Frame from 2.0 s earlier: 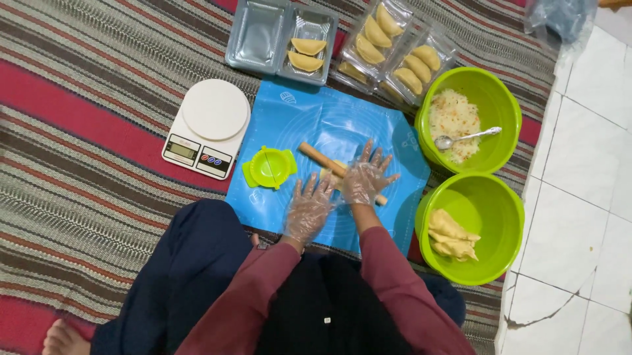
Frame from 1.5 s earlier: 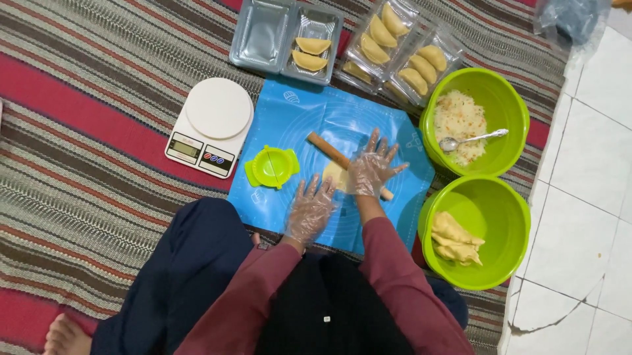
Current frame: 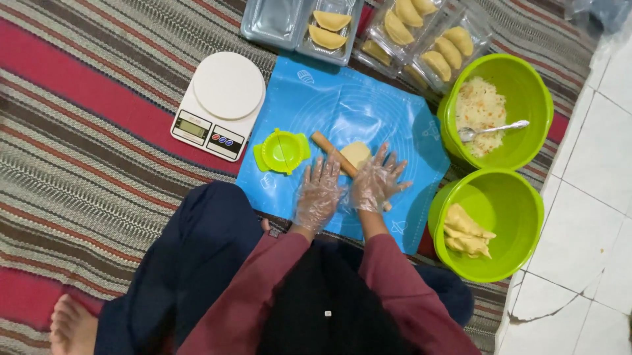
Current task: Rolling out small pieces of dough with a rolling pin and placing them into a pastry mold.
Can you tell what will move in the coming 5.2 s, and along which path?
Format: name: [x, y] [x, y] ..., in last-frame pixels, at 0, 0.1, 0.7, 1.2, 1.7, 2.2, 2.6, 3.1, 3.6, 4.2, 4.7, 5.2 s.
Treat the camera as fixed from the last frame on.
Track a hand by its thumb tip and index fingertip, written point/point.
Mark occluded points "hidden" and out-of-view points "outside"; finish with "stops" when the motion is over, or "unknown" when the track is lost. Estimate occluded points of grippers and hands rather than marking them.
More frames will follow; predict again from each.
wooden rolling pin: [352, 172] [351, 168] [358, 159] [352, 165] [360, 154] [369, 147] [361, 159] [362, 157] [371, 148] [362, 158] [354, 164] [350, 164]
left hand: [344, 187]/[337, 160] [343, 186]/[338, 159] [344, 187]/[339, 165] [348, 198]/[351, 176] [347, 199]/[351, 177] [347, 193]/[344, 173] [341, 192]/[337, 168] [346, 194]/[344, 173] [343, 197]/[348, 176] [346, 195]/[343, 174] [352, 123]/[345, 120] [342, 144]/[341, 123]
right hand: [368, 164]/[387, 144] [367, 161]/[385, 140] [365, 142]/[384, 122] [371, 166]/[396, 149] [382, 146]/[402, 129] [369, 137]/[400, 117] [363, 157]/[389, 140] [381, 152]/[406, 134] [385, 130]/[408, 116] [372, 159]/[406, 148] [371, 158]/[396, 138] [365, 164]/[388, 144]

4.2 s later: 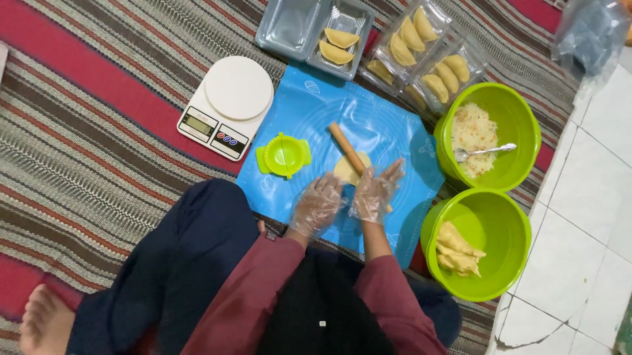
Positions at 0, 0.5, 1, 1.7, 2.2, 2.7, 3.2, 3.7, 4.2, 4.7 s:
wooden rolling pin: [360, 168] [354, 172] [350, 173] [340, 185] [339, 188] [342, 190] [362, 164] [361, 170] [349, 181] [345, 188]
left hand: [343, 202]/[341, 182] [355, 132]/[348, 129] [342, 153]/[342, 134] [337, 171]/[332, 152] [325, 180]/[328, 158] [336, 178]/[332, 156] [359, 138]/[360, 114] [361, 140]/[359, 117] [344, 163]/[343, 142] [336, 199]/[344, 178]
right hand: [369, 169]/[402, 161] [367, 170]/[392, 152] [363, 174]/[385, 157] [348, 191]/[370, 173] [340, 202]/[359, 180] [352, 193]/[374, 174] [374, 156]/[399, 138] [396, 172]/[411, 143] [365, 177]/[388, 163] [359, 190]/[380, 173]

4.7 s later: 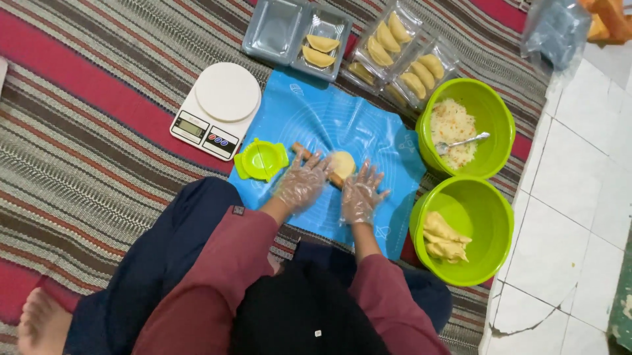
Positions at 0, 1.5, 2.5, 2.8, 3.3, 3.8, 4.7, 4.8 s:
wooden rolling pin: [332, 176] [338, 180] [337, 178] [344, 170] [339, 180] [374, 156] [418, 155] [408, 155]
left hand: [323, 187]/[331, 166] [332, 209]/[330, 184] [322, 174]/[314, 170] [330, 176]/[314, 169] [312, 156]/[336, 169] [329, 175]/[329, 177] [323, 177]/[314, 167] [322, 172]/[315, 165]
right hand: [347, 179]/[367, 162] [387, 137]/[399, 122] [339, 201]/[347, 186] [346, 192]/[349, 183] [341, 201]/[345, 182] [373, 192]/[370, 167] [404, 181]/[409, 162] [398, 183]/[401, 165]

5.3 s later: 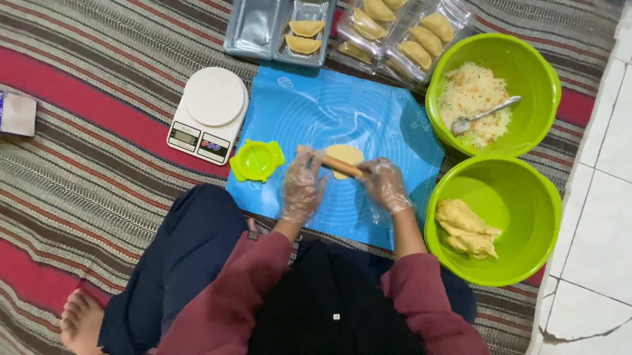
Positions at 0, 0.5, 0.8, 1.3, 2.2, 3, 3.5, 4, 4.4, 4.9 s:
wooden rolling pin: [345, 168] [346, 158] [348, 152] [350, 146] [343, 161] [342, 183] [356, 156] [354, 165] [353, 181] [349, 186]
left hand: [329, 176]/[322, 153] [332, 171]/[327, 148] [328, 173]/[326, 152] [329, 176]/[325, 156] [316, 174]/[312, 155] [290, 192]/[289, 175] [295, 170]/[295, 154] [314, 170]/[320, 148] [319, 175]/[332, 161] [323, 183]/[328, 164]
right hand: [358, 179]/[358, 168] [367, 149]/[380, 127] [369, 138]/[383, 118] [371, 132]/[383, 106] [356, 156]/[377, 138] [348, 178]/[367, 159] [374, 140]/[392, 117] [363, 159]/[383, 139] [351, 183]/[369, 163] [358, 187]/[371, 164]

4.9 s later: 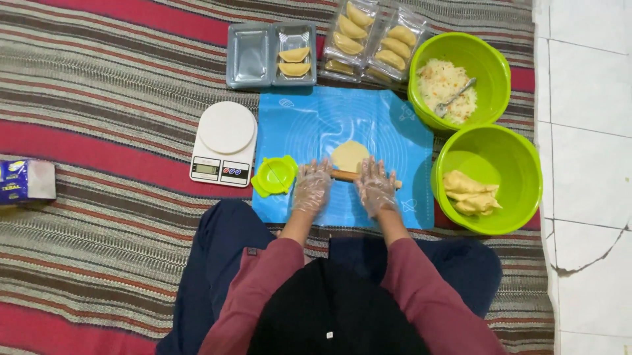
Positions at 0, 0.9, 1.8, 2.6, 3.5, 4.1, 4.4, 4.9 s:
wooden rolling pin: [354, 177] [349, 138] [349, 152] [350, 176] [347, 143] [347, 142] [346, 154] [350, 174]
left hand: [330, 182]/[330, 165] [330, 119]/[318, 95] [336, 141]/[322, 117] [344, 175]/[325, 155] [331, 116]/[316, 94] [332, 115]/[316, 91] [333, 138]/[315, 113] [340, 173]/[324, 150]
right hand: [360, 180]/[365, 158] [362, 106]/[370, 87] [361, 133]/[369, 115] [363, 178]/[368, 158] [360, 115]/[363, 96] [358, 113]/[361, 94] [358, 133]/[363, 115] [360, 170]/[366, 152]

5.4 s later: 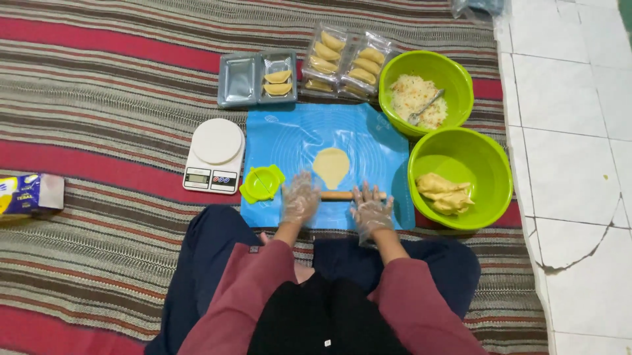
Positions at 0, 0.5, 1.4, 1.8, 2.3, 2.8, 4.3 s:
wooden rolling pin: [338, 195] [344, 197] [347, 198] [346, 197] [353, 197] [351, 200] [347, 172]
small flat piece of dough: [331, 167] [335, 170] [338, 170] [355, 147] [330, 163] [343, 156] [337, 155]
left hand: [320, 187]/[311, 170] [328, 155]/[324, 150] [330, 157]/[327, 155] [350, 140]/[342, 140] [316, 166]/[305, 157] [345, 152]/[342, 141] [335, 161]/[331, 137]
right hand: [353, 208]/[356, 188] [353, 195]/[354, 178] [353, 202]/[348, 180] [353, 203]/[347, 180] [360, 192]/[360, 192] [359, 196]/[356, 198] [354, 163]/[362, 142]

